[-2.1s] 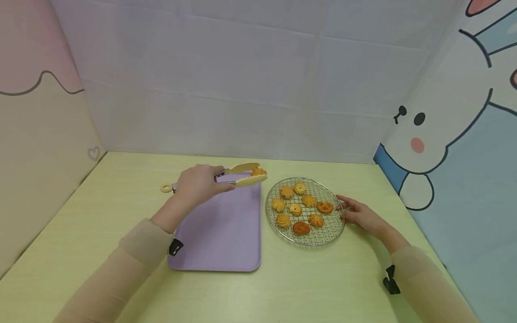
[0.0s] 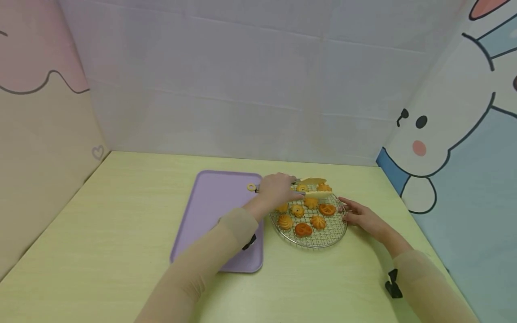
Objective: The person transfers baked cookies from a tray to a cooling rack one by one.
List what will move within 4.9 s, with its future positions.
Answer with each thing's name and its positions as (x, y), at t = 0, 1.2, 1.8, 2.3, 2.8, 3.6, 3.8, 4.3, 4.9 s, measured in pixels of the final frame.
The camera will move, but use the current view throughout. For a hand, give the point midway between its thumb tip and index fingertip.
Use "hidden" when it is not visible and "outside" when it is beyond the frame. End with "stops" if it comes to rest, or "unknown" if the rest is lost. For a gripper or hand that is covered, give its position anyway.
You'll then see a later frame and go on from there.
yellow-tipped metal tongs: (302, 188) (303, 189) (285, 179) (263, 174) (236, 172) (199, 175) (188, 175) (172, 176) (158, 179)
left hand: (299, 189) (300, 192) (286, 181) (263, 174) (238, 174) (199, 175) (190, 176) (172, 175) (158, 177)

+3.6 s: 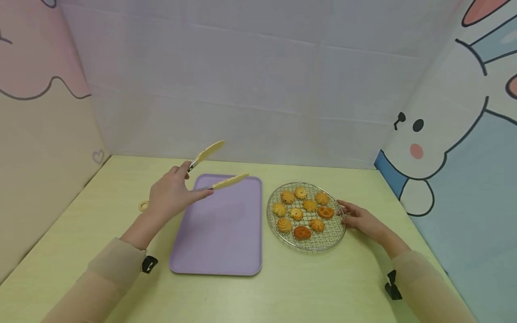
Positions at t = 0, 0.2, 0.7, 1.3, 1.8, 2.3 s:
yellow-tipped metal tongs: (199, 178) (189, 178) (172, 180) (158, 183) stops
left hand: (199, 178) (190, 179) (172, 179) (158, 181) stops

